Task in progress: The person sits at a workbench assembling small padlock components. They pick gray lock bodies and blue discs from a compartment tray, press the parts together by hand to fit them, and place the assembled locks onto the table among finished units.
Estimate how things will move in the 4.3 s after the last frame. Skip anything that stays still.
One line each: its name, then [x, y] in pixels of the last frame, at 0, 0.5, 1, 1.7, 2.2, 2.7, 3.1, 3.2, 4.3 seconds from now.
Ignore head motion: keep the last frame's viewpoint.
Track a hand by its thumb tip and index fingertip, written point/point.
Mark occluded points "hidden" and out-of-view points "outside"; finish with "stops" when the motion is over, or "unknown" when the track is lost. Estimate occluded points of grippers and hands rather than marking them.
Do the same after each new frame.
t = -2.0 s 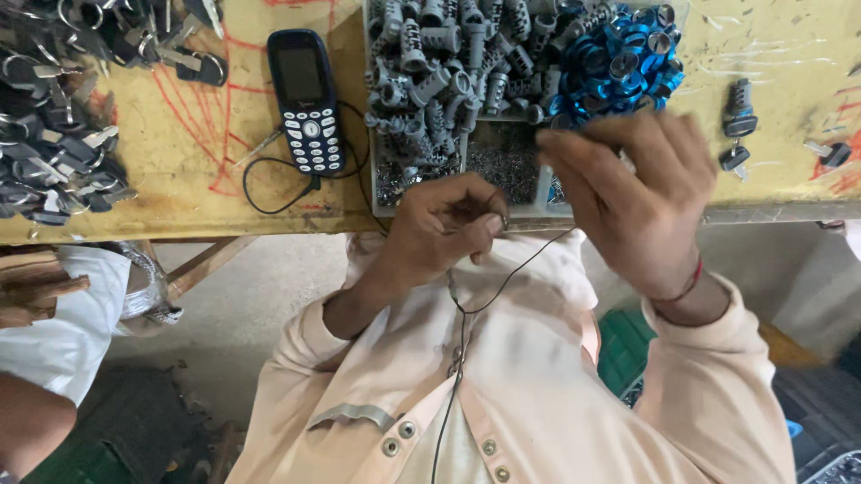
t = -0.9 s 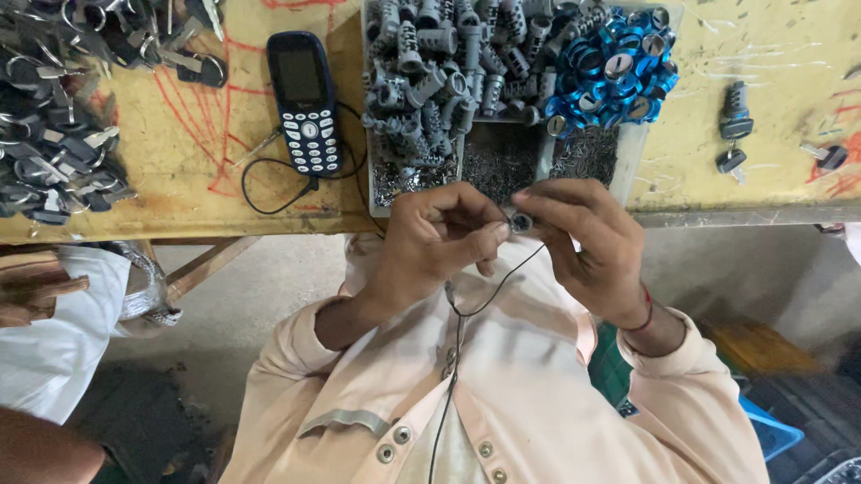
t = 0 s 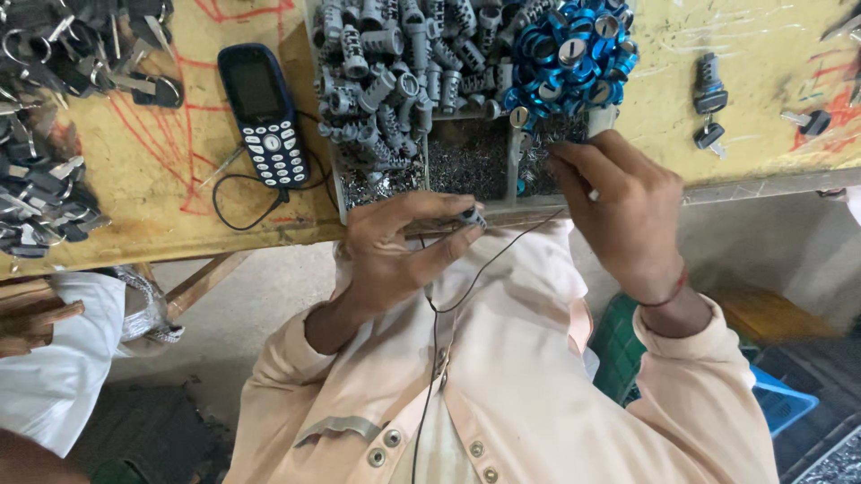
gray lock cylinder: [471, 215] [474, 206] [484, 194] [472, 190] [463, 187] [492, 202] hidden hidden hidden
blue lock cap: hidden hidden [525, 185] [499, 187] [477, 189] [505, 206] [492, 211] [490, 211] hidden
lock cylinder with black keys: [709, 100] [709, 100] [709, 100] [709, 100] [703, 99] [740, 150] [492, 185] [476, 173] hidden
left hand: [472, 234]/[465, 208] [479, 216]/[476, 198] [467, 219]/[485, 198] [475, 230]/[488, 208] [473, 200]/[475, 173] [487, 216]/[502, 188] [484, 224]/[481, 193] [486, 226]/[483, 194] [398, 188]/[397, 180]
right hand: [553, 164]/[556, 154] [559, 164]/[570, 152] [532, 204]/[519, 180] [500, 206]/[501, 170] [702, 107]/[735, 95] [683, 167]/[730, 151] [499, 230]/[521, 201] [486, 237]/[511, 193] [470, 177]/[482, 157]

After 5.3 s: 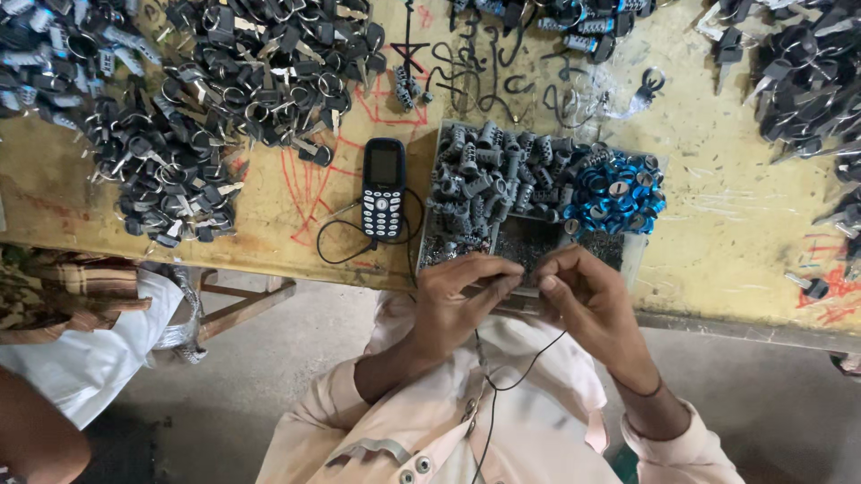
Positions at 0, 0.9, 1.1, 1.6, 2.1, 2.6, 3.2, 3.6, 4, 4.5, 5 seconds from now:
left hand: [511, 280]/[513, 267] [512, 287]/[521, 266] [520, 290]/[527, 277] [517, 293]/[518, 288] [529, 299]/[530, 292] [524, 313]/[530, 304] [522, 315]/[528, 307] [522, 322]/[528, 317] [508, 318]/[511, 320] [501, 307]/[505, 310] [503, 307]/[508, 308]
right hand: [541, 278]/[543, 274] [532, 278]/[541, 272] [535, 283]/[547, 277] [584, 297]/[592, 289] [567, 305]/[572, 296] [539, 322]/[546, 316] [538, 322]/[548, 316] [533, 323]/[544, 314] [619, 299]/[618, 291] [566, 301]/[573, 294] [581, 261]/[592, 250]

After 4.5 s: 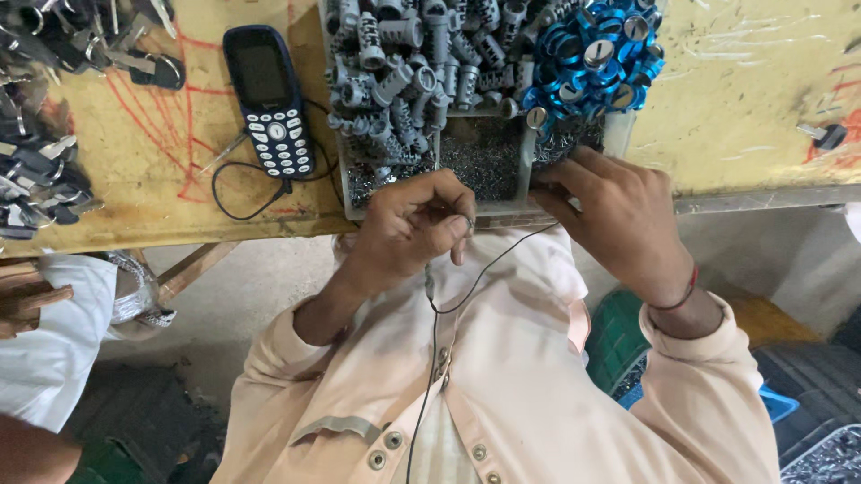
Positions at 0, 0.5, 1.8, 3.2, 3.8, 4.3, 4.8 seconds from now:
gray lock cylinder: hidden hidden [494, 207] [473, 221] [481, 222] [509, 224] [485, 220]
blue lock cap: hidden hidden hidden hidden hidden [527, 227] [499, 225]
left hand: [460, 223]/[466, 223] [462, 221]/[469, 219] [486, 223]/[481, 221] [473, 227]/[473, 221] [473, 227]/[476, 216] [492, 247]/[498, 233] [501, 265]/[515, 232]
right hand: [538, 196]/[545, 187] [550, 151]/[563, 134] [542, 208]/[509, 191] [499, 61]/[498, 10] [544, 181]/[553, 169] [544, 245]/[530, 217] [498, 248]/[506, 206]

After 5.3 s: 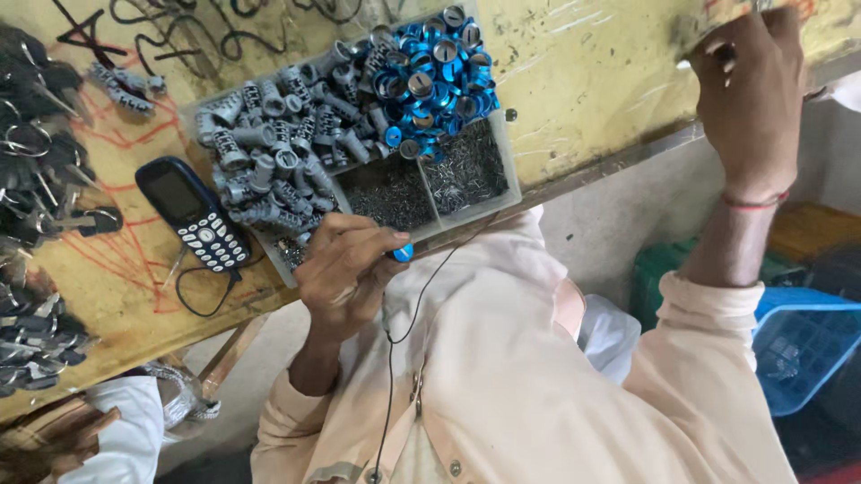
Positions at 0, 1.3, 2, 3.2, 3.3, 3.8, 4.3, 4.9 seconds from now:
left hand: [410, 253]/[399, 235] [387, 252]/[382, 214] [393, 221]/[394, 209] [394, 251]/[399, 241] [394, 259]/[399, 247] [354, 244]/[342, 231] [349, 251]/[347, 238] [358, 248]/[344, 246]
right hand: [716, 71]/[723, 62] [561, 136]/[584, 24] [559, 103]/[560, 82] [691, 255]/[691, 235] [642, 308]/[641, 286] [428, 210]/[437, 200] [421, 212]/[425, 200] [424, 198]/[418, 191]

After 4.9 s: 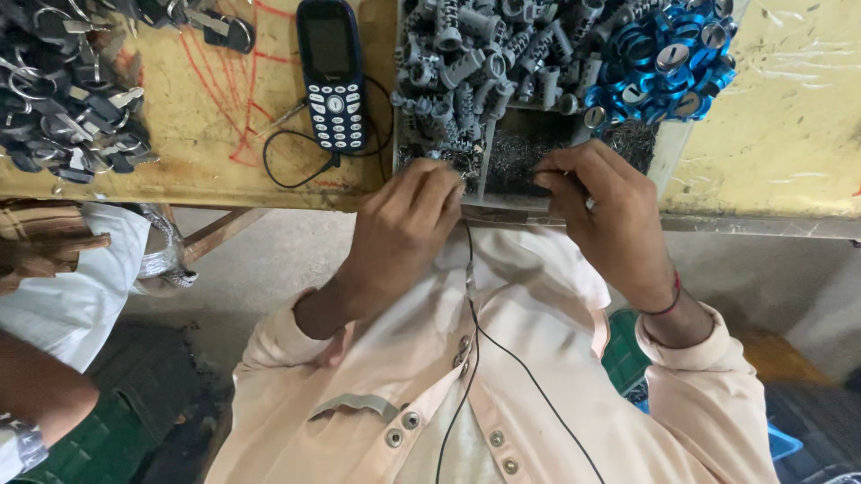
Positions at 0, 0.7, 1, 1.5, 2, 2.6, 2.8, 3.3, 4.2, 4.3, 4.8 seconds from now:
left hand: [459, 194]/[451, 186] [501, 213]/[502, 193] [534, 210]/[527, 191] [537, 201]/[540, 178] [511, 212]/[515, 206] [527, 215]/[530, 204] [536, 225]/[539, 214] [536, 212]/[545, 200] [516, 238]/[523, 231] [516, 229]/[524, 223] [514, 213]/[524, 212]
right hand: [547, 177]/[547, 167] [556, 187]/[539, 197] [562, 189]/[547, 193] [563, 184]/[560, 183] [572, 207]/[576, 192] [608, 185]/[622, 174] [622, 186]/[636, 178] [553, 218]/[568, 209] [541, 232]/[543, 229] [573, 210]/[571, 189] [560, 227]/[565, 192]

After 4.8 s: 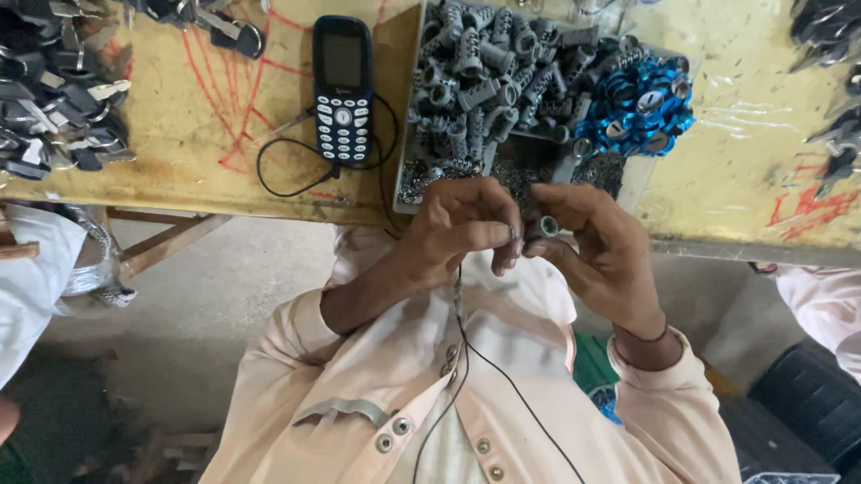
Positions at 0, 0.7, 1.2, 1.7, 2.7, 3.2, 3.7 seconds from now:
gray lock cylinder: [545, 226] [519, 243] [514, 253] [524, 245] [528, 249] [516, 242] [504, 235]
blue lock cap: hidden hidden hidden hidden [536, 250] [526, 245] [514, 241]
left hand: [502, 233]/[511, 233] [511, 250]/[495, 248] [507, 261]/[517, 246] [513, 258]/[522, 247] [510, 264]/[516, 257] [521, 274]/[541, 257] [510, 248]/[525, 226]
right hand: [538, 248]/[544, 216] [544, 246]/[535, 234] [571, 203]/[578, 186] [566, 181]/[583, 176] [553, 252]/[548, 238] [519, 261]/[531, 236] [757, 116]/[743, 119]

